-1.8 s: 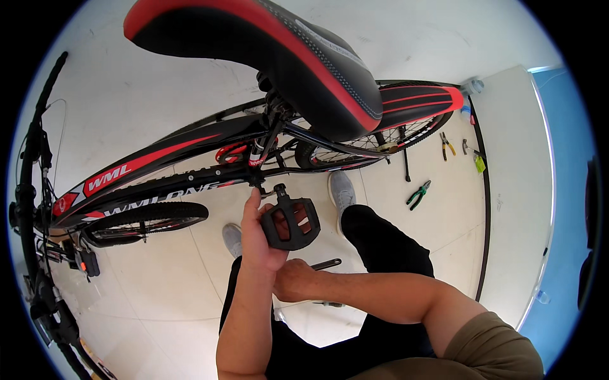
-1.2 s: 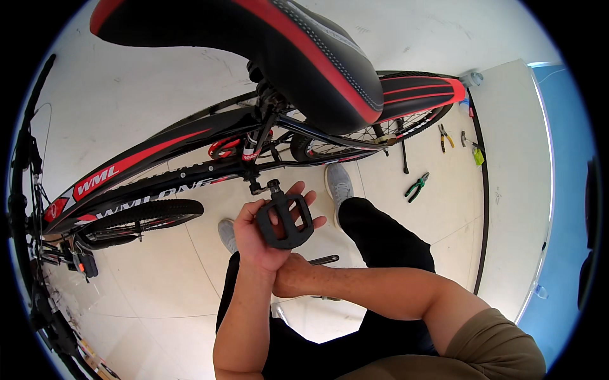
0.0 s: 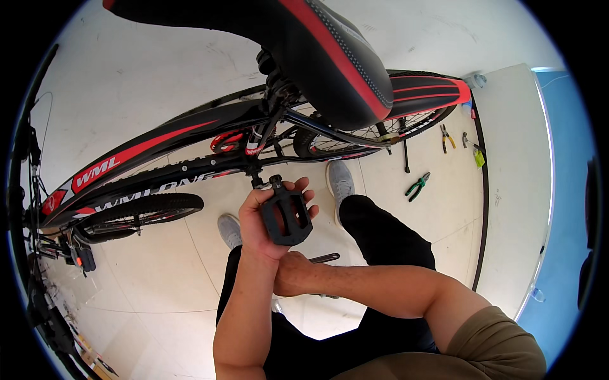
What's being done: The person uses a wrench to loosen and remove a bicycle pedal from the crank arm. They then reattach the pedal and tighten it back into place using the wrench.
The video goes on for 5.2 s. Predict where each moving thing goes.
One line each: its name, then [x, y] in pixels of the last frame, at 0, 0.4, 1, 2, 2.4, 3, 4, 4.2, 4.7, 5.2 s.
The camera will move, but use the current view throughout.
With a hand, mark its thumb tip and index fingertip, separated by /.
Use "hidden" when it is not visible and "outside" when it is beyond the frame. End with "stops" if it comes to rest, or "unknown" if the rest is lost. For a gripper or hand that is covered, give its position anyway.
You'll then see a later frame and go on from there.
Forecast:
black bicycle pedal with orange reflectors: [285, 217] [289, 215] [289, 216] [259, 227] [263, 225] [262, 225] [266, 224] [269, 223] [272, 223] [266, 225]
left hand: [267, 190]/[291, 183] [274, 187]/[293, 183] [272, 188]/[294, 183] [225, 190]/[233, 194] [243, 195]/[270, 190] [245, 196]/[264, 191] [247, 194]/[265, 190] [251, 192]/[271, 189] [253, 193]/[269, 189] [256, 194]/[255, 200]
right hand: [273, 279]/[274, 278] [275, 279]/[277, 279] [274, 282]/[276, 282] [269, 279]/[269, 267] stops

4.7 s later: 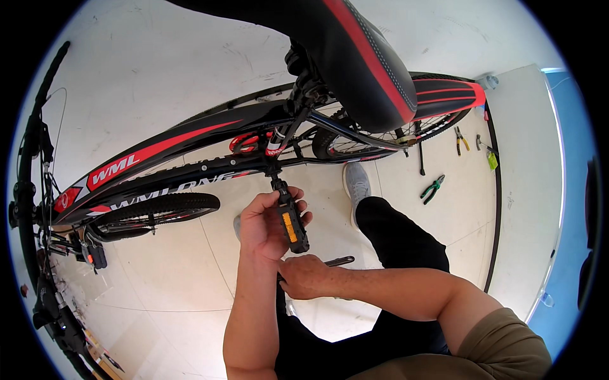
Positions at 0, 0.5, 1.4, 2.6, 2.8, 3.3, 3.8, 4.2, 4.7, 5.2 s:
black bicycle pedal with orange reflectors: [292, 224] [286, 227] [291, 224] [291, 225] [288, 226] [286, 227] [289, 226] [291, 225] [282, 228] [280, 229]
left hand: [273, 194]/[289, 190] [276, 195]/[275, 201] [272, 197]/[296, 191] [272, 194]/[292, 191] [268, 196]/[291, 192] [271, 196]/[278, 197] [268, 192]/[278, 196] [271, 196]/[291, 194] [268, 195]/[277, 198] [267, 195]/[269, 203]

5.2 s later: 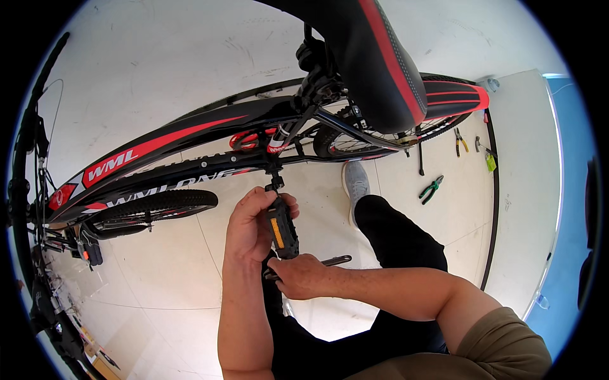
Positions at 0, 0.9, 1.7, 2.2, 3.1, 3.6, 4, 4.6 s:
black bicycle pedal with orange reflectors: [282, 228] [285, 227] [291, 226] [284, 228] [285, 227] [290, 226] [296, 224] [290, 227]
left hand: [268, 193]/[270, 201] [270, 194]/[277, 197] [271, 194]/[289, 193] [269, 194]/[275, 196] [269, 194]/[281, 196] [272, 191]/[276, 195] [276, 190]/[285, 190] [275, 191]/[282, 196]

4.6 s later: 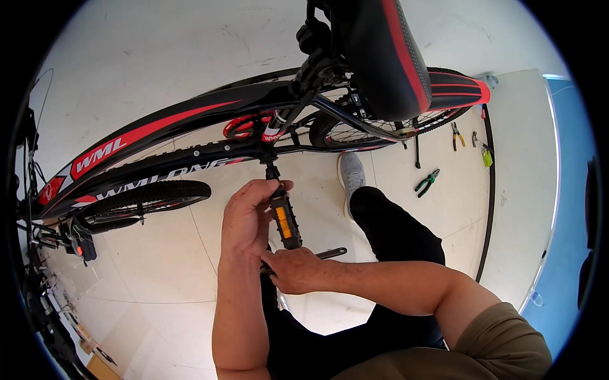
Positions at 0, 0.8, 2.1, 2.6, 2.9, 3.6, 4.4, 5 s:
black bicycle pedal with orange reflectors: [285, 218] [272, 220] [282, 220] [277, 221] [278, 219] [280, 219] [286, 217] [287, 216]

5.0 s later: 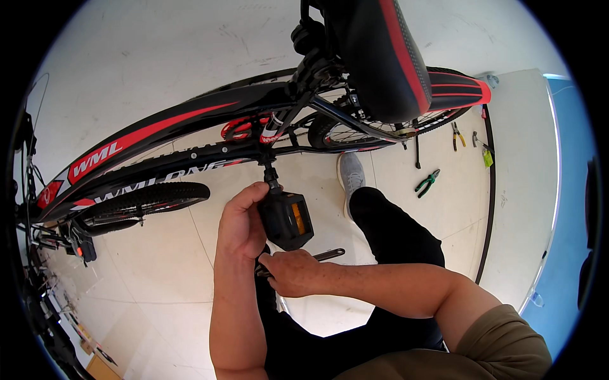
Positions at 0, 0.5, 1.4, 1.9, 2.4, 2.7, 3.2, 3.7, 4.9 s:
black bicycle pedal with orange reflectors: [285, 218] [287, 219] [272, 222] [273, 222] [275, 221] [278, 222] [279, 222] [267, 227] [275, 222]
left hand: [261, 185]/[272, 185] [263, 184]/[275, 185] [255, 186]/[277, 186] [257, 188]/[271, 188] [254, 188]/[265, 190] [254, 186]/[269, 187] [265, 185]/[268, 193] [250, 190]/[258, 192] [254, 187]/[269, 190]

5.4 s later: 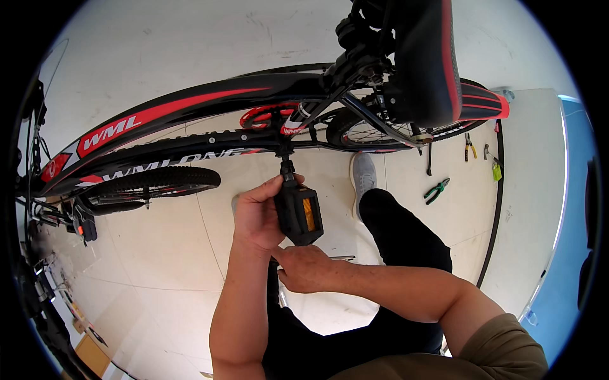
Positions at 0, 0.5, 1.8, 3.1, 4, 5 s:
black bicycle pedal with orange reflectors: [298, 213] [305, 211] [280, 216] [274, 216] [283, 216] [283, 215]
adjustable metal wrench: [333, 257] [333, 257] hidden [269, 255] [274, 250] [322, 166]
left hand: [275, 177]/[294, 176] [286, 172]/[291, 177] [259, 175]/[277, 181] [264, 180]/[262, 184] [246, 161]/[260, 175] [251, 160]/[263, 162]
right hand: [286, 271]/[282, 257] [288, 270]/[284, 259] [293, 271]/[282, 259] [289, 268]/[277, 253] [288, 258]/[286, 252] [309, 180]/[317, 169]

